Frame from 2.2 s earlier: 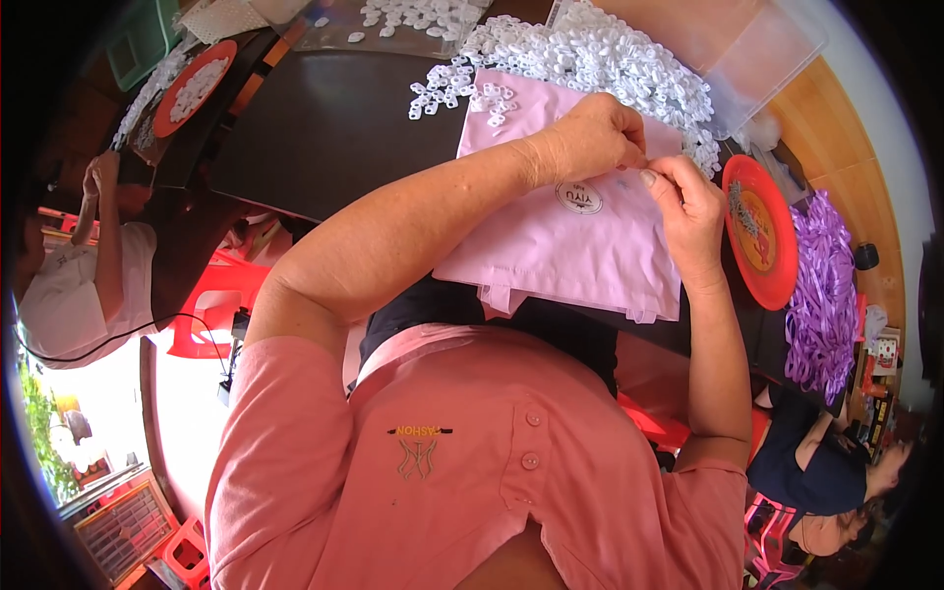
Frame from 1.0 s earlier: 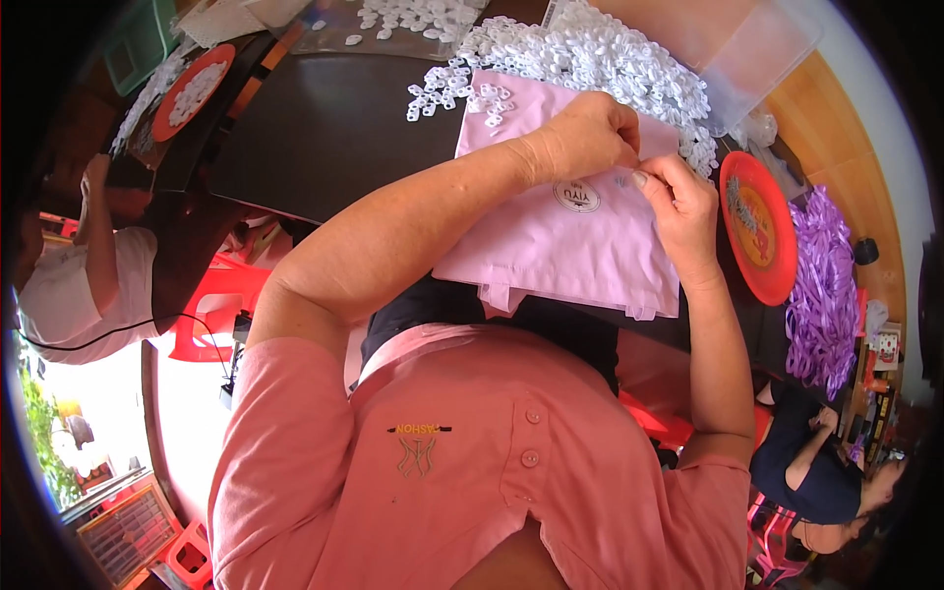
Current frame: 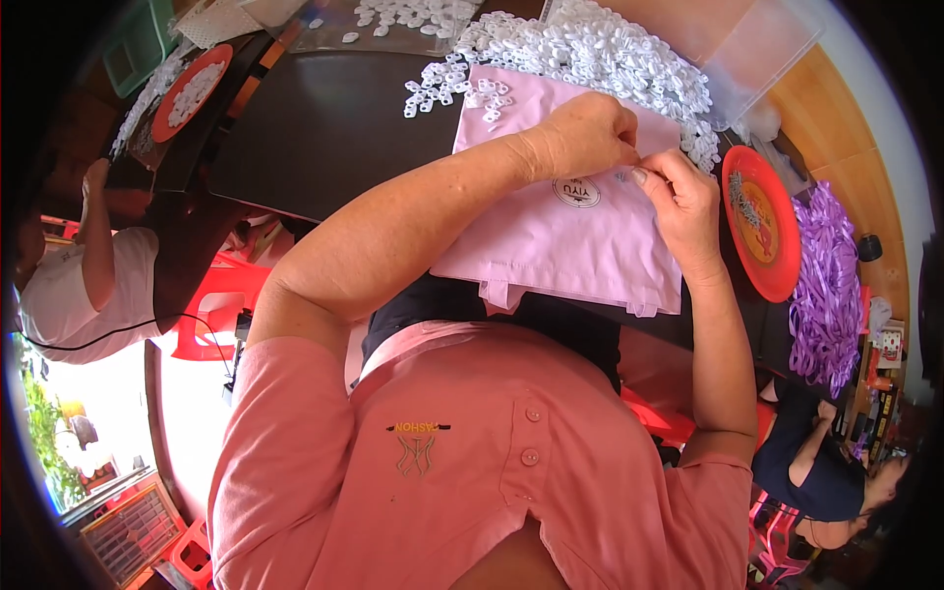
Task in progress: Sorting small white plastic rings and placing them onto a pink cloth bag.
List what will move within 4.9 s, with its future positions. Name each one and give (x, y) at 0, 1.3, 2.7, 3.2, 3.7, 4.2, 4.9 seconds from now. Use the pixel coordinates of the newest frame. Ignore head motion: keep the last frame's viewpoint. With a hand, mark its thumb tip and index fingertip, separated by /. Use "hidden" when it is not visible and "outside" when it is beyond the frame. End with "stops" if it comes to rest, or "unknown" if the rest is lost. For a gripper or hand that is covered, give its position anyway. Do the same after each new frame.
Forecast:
left hand: (630, 163)/(625, 154) (615, 166)/(614, 157) (613, 159)/(615, 152) (592, 158)/(589, 146) (610, 159)/(611, 151) (605, 177)/(606, 173) (608, 169)/(605, 163)

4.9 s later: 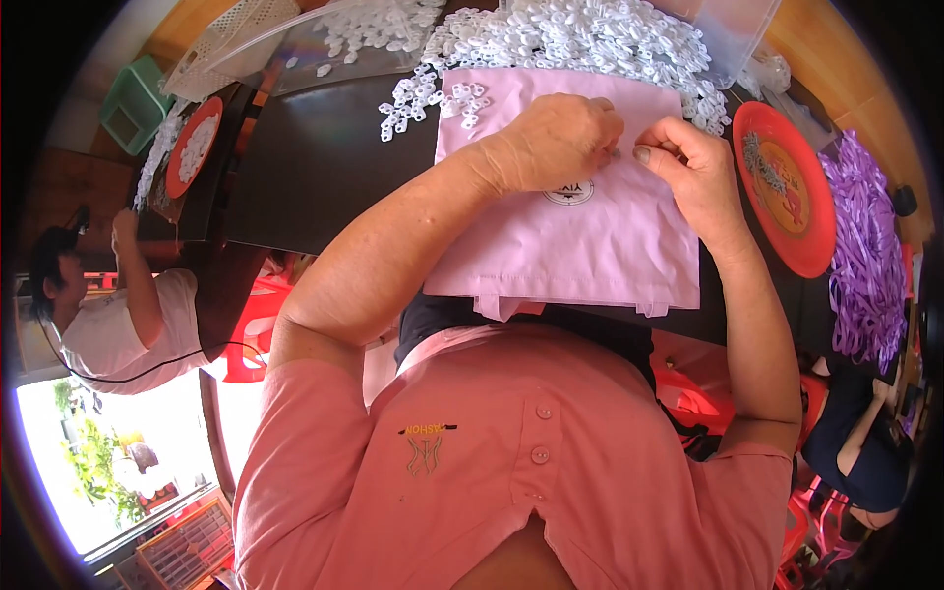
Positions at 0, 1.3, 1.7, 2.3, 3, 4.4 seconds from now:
left hand: (604, 152)/(600, 146) (603, 154)/(599, 147) (603, 158)/(598, 148) (635, 151)/(631, 146) (621, 114)/(615, 113) (570, 135)/(576, 129)

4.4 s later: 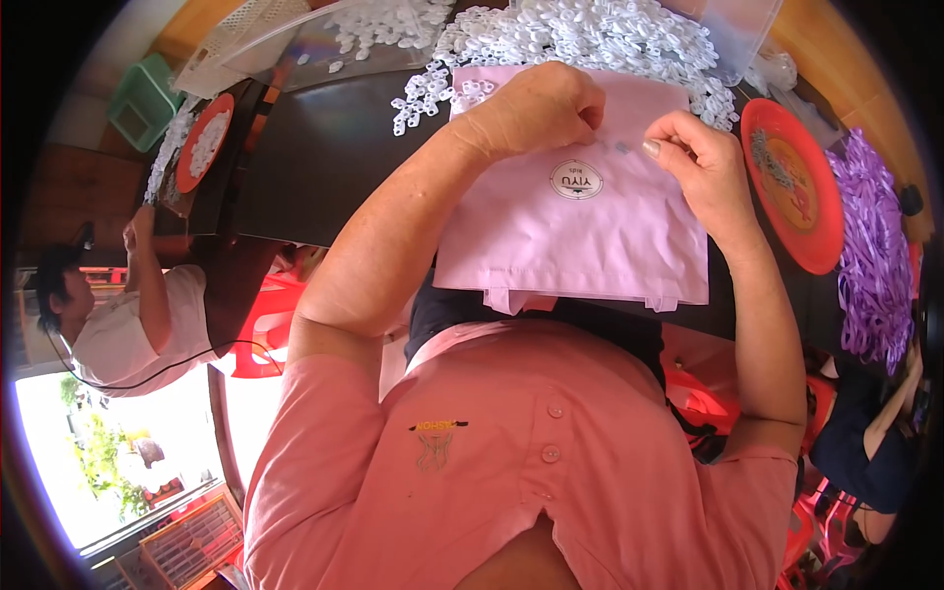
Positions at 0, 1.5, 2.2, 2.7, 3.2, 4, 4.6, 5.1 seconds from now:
left hand: (580, 131)/(585, 125) (571, 147)/(577, 137) (567, 134)/(578, 128) (631, 134)/(631, 145) (562, 159)/(552, 146) (500, 111)/(496, 100) (559, 95)/(546, 95) (618, 114)/(611, 115)
right hand: (654, 145)/(656, 143) (645, 161)/(647, 155) (649, 156)/(647, 149) (657, 146)/(647, 130) (646, 153)/(652, 149) (612, 84)/(608, 94) (614, 94)/(612, 98) (624, 83)/(621, 83)

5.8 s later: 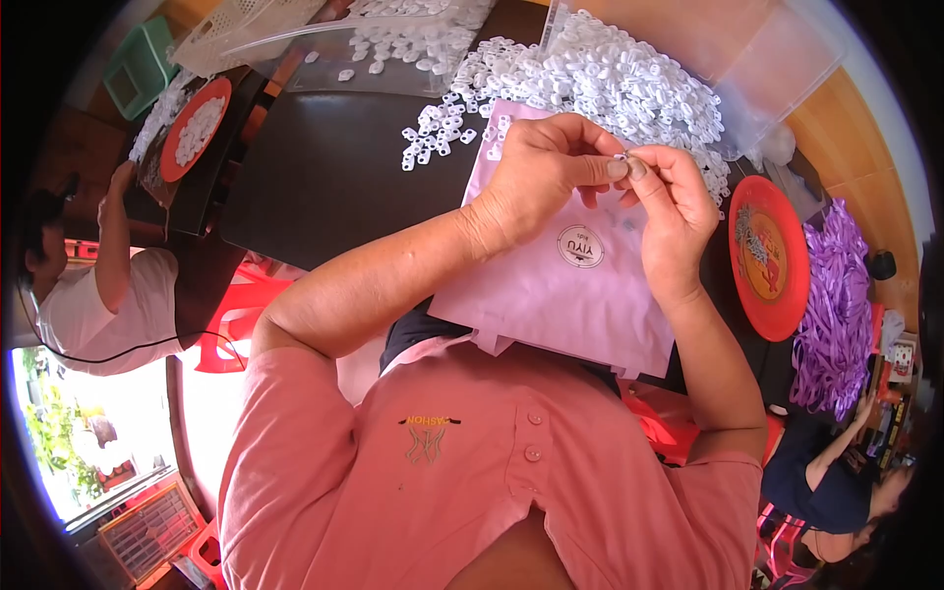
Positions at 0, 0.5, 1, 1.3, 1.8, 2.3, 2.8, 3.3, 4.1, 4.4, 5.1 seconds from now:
tiny metal ring: (624, 156) (613, 150) (610, 150) (613, 154) (609, 153) (607, 157) (607, 163) (599, 165) (594, 163) (594, 154) hidden
left hand: (621, 162)/(616, 161) (609, 154)/(608, 149) (607, 153)/(606, 154) (608, 158)/(606, 155) (605, 155)/(603, 152) (604, 163)/(599, 165) (607, 169)/(595, 175) (598, 171)/(590, 174) (593, 170)/(586, 173) (598, 160)/(587, 167) (604, 164)/(593, 171)
right hand: (634, 164)/(630, 158) (627, 164)/(630, 163) (623, 164)/(627, 166) (619, 164)/(624, 168) (616, 164)/(617, 166) (624, 168)/(624, 165) (622, 175)/(624, 173) (610, 175)/(613, 176) (606, 174)/(607, 171) (679, 138)/(686, 135) (682, 142)/(685, 135)

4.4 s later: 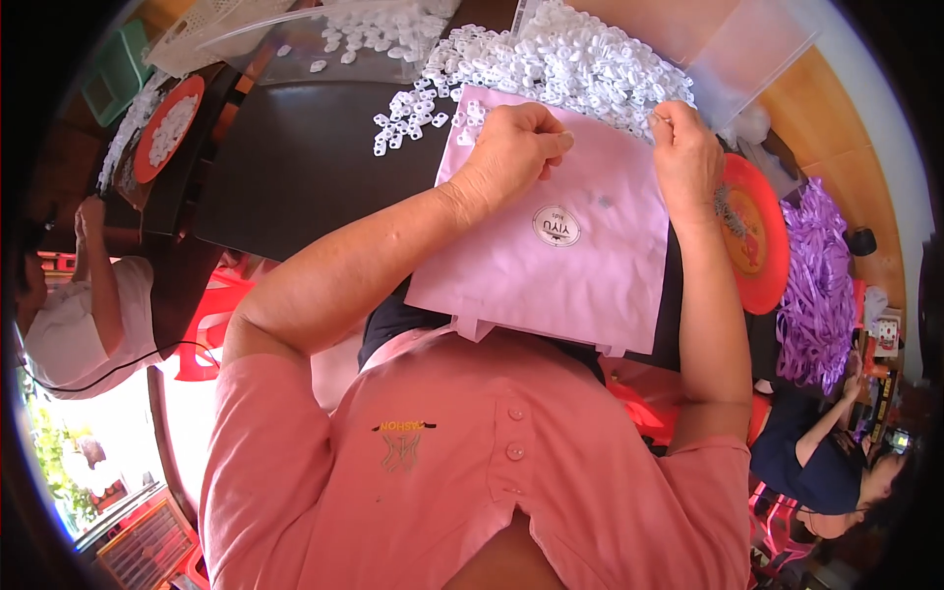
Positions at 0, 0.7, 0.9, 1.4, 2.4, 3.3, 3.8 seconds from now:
white plastic two-hole piece: hidden (653, 124) (631, 119) (626, 123) (613, 132) (609, 130) (598, 135)
tiny metal ring: (568, 134) hidden hidden hidden (582, 129) stops
left hand: (572, 140)/(561, 147) (578, 143)/(567, 151) (578, 137)/(568, 147) (573, 129)/(567, 139) (580, 133)/(572, 144) (585, 132)/(578, 137) (587, 139)/(581, 142)
right hand: (653, 118)/(659, 115) (655, 123)/(659, 116) (638, 121)/(638, 115) (617, 154)/(612, 146) (620, 129)/(612, 130) (621, 129)/(609, 125) (609, 135)/(598, 130)

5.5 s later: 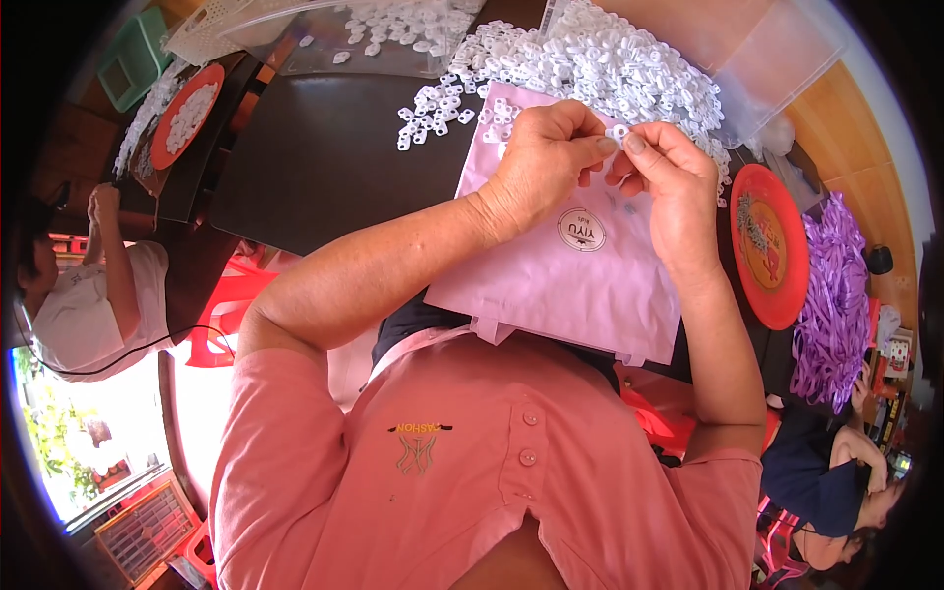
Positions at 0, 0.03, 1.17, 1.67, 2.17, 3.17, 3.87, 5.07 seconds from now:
white plastic two-hole piece: (619, 134) (619, 134) (631, 134) (625, 135) (613, 136) hidden hidden (628, 158)
left hand: (614, 143)/(605, 149) (613, 141)/(604, 148) (614, 138)/(607, 147) (616, 140)/(607, 146) (608, 138)/(598, 147) (597, 123)/(591, 131) (595, 131)/(591, 135) (623, 174)/(627, 149)
right hand: (631, 137)/(620, 141) (630, 136)/(618, 142) (640, 133)/(626, 139) (636, 134)/(622, 141) (623, 136)/(613, 147) (620, 162)/(624, 159) (620, 164)/(621, 161) (643, 150)/(638, 168)

